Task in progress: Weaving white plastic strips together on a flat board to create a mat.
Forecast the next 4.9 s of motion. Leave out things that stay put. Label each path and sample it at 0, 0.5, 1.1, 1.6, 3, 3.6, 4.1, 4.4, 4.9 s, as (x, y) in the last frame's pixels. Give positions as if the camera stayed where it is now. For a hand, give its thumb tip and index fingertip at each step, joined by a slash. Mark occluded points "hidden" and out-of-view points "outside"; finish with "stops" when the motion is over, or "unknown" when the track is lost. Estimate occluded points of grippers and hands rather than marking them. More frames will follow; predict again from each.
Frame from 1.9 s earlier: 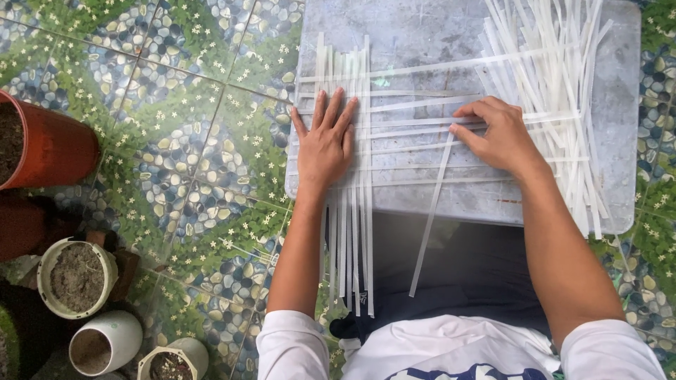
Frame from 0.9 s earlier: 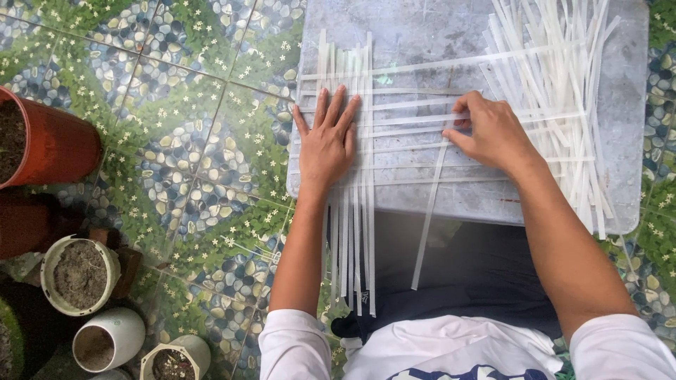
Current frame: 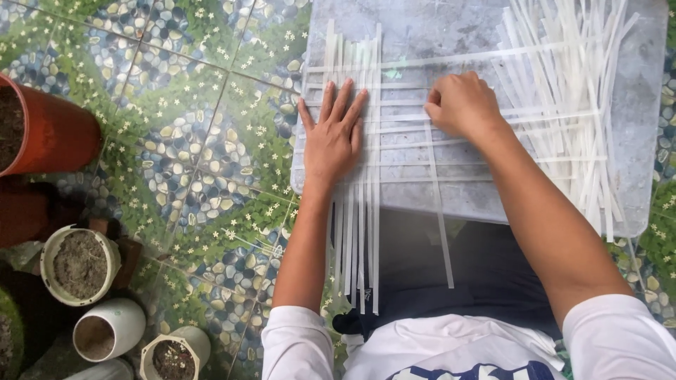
translucent white plastic strip: (438, 203) (438, 200) (438, 196) (437, 193) (421, 201) (420, 193) (422, 196) (416, 197) (406, 198)
left hand: (359, 120)/(368, 91) (360, 121)/(364, 91) (360, 120)/(365, 91) (359, 119)/(367, 90) (372, 126)/(381, 103) stops
right hand: (431, 110)/(431, 112) (423, 108)/(423, 113) (425, 114)/(421, 110) (432, 145)/(425, 101) (430, 239)/(431, 225) (437, 214)/(441, 211) (397, 133)/(403, 131) stops

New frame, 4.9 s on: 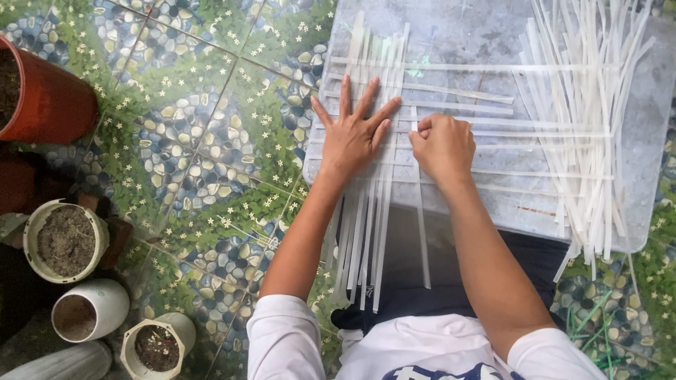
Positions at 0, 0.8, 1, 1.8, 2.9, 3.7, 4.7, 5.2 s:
translucent white plastic strip: (418, 196) (409, 191) (406, 188) (395, 186) (408, 174) (400, 174) (395, 168) (401, 163)
right hand: (416, 135)/(419, 131) (411, 128)/(420, 126) (409, 125)/(418, 123) (405, 129)/(402, 119) (408, 124)/(404, 114) (406, 142)/(405, 110) (401, 137)/(414, 87) (403, 132)/(409, 76)

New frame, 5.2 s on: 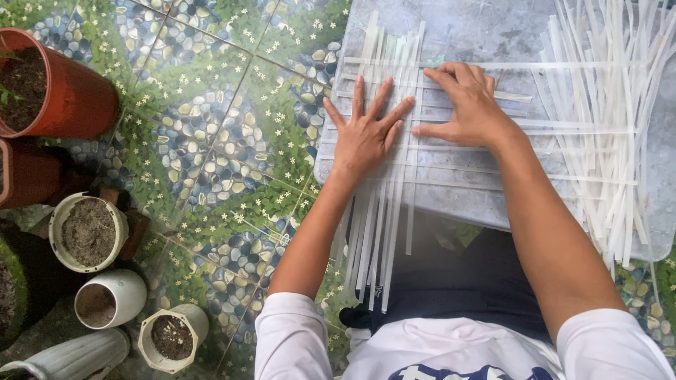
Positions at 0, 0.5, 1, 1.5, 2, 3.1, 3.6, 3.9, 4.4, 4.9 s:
translucent white plastic strip: (413, 164) (412, 161) (412, 159) (412, 158) (413, 155) (412, 153) (412, 154) (413, 153) stops
left hand: (403, 124)/(412, 96) (403, 124)/(412, 96) (404, 123)/(412, 96) (401, 84)/(402, 43) (419, 84)/(423, 53) (411, 84)/(422, 57) (409, 84)/(420, 57) (411, 84)/(420, 56) (412, 84)/(420, 55) (411, 85)/(412, 48)
right hand: (415, 132)/(423, 75) (413, 137)/(418, 71) (412, 138)/(419, 73) (413, 137)/(419, 70) (414, 134)/(422, 64) (409, 114)/(414, 123) (418, 100)/(419, 105) (419, 101)/(416, 108) (420, 92)/(417, 104) (412, 134)/(411, 110)

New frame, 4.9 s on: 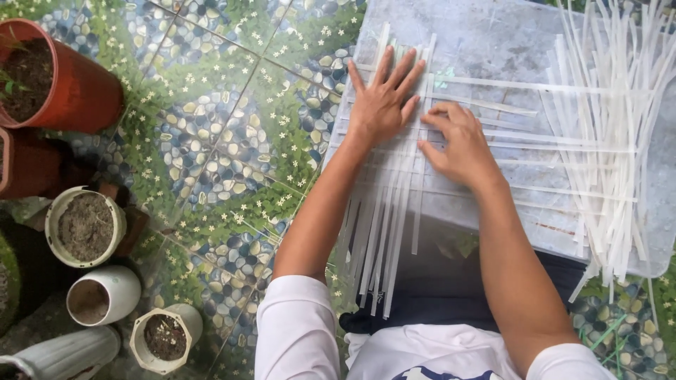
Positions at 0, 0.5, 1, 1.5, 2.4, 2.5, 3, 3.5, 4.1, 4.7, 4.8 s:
right hand: (421, 143)/(421, 119) (420, 175)/(424, 138) (414, 187)/(420, 161) (415, 183)/(420, 153) (425, 191)/(425, 188) (425, 194)/(423, 190) (423, 172)/(420, 153) (420, 177)/(422, 146) (417, 172)/(423, 137) (435, 143)/(429, 120) (436, 141)/(429, 118)

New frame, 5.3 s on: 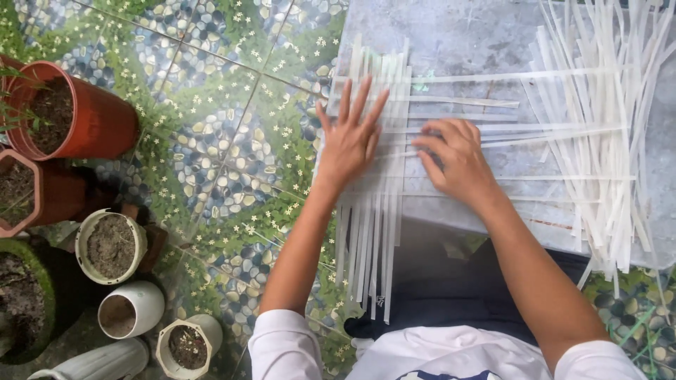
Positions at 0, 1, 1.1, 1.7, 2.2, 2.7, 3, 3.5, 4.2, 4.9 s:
left hand: (379, 124)/(386, 91) (380, 140)/(390, 112) stops
right hand: (421, 155)/(416, 145) (417, 166)/(416, 147) (414, 168)/(412, 145) (411, 161)/(410, 148) (415, 154)/(413, 148) (406, 161)/(405, 135) (403, 159)/(404, 135) (404, 148)/(406, 125) (627, 124)/(631, 124) (627, 133)/(648, 119)

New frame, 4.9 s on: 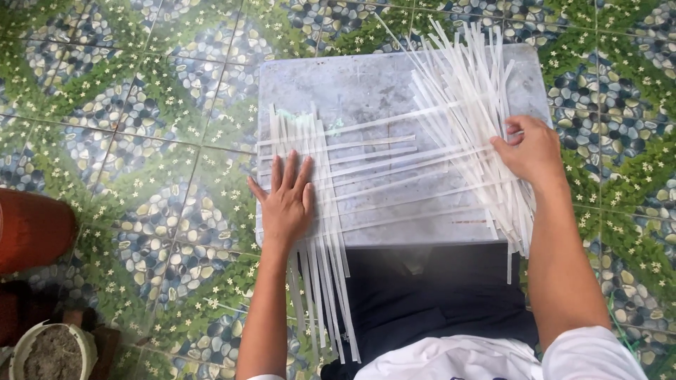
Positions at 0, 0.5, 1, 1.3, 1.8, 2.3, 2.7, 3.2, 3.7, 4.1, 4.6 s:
translucent white plastic strip: hidden hidden hidden hidden hidden hidden (493, 142) (521, 130) (500, 188) (484, 232) (464, 284)
right hand: (494, 140)/(505, 127) (398, 195)/(395, 187) (397, 194)/(391, 195) (396, 190)/(390, 193) (395, 192)/(391, 192) (498, 125)/(501, 114) (473, 121)/(483, 112) (508, 82)/(508, 91) (653, 82)/(652, 65) (451, 220)/(447, 216) (453, 250)/(447, 251)

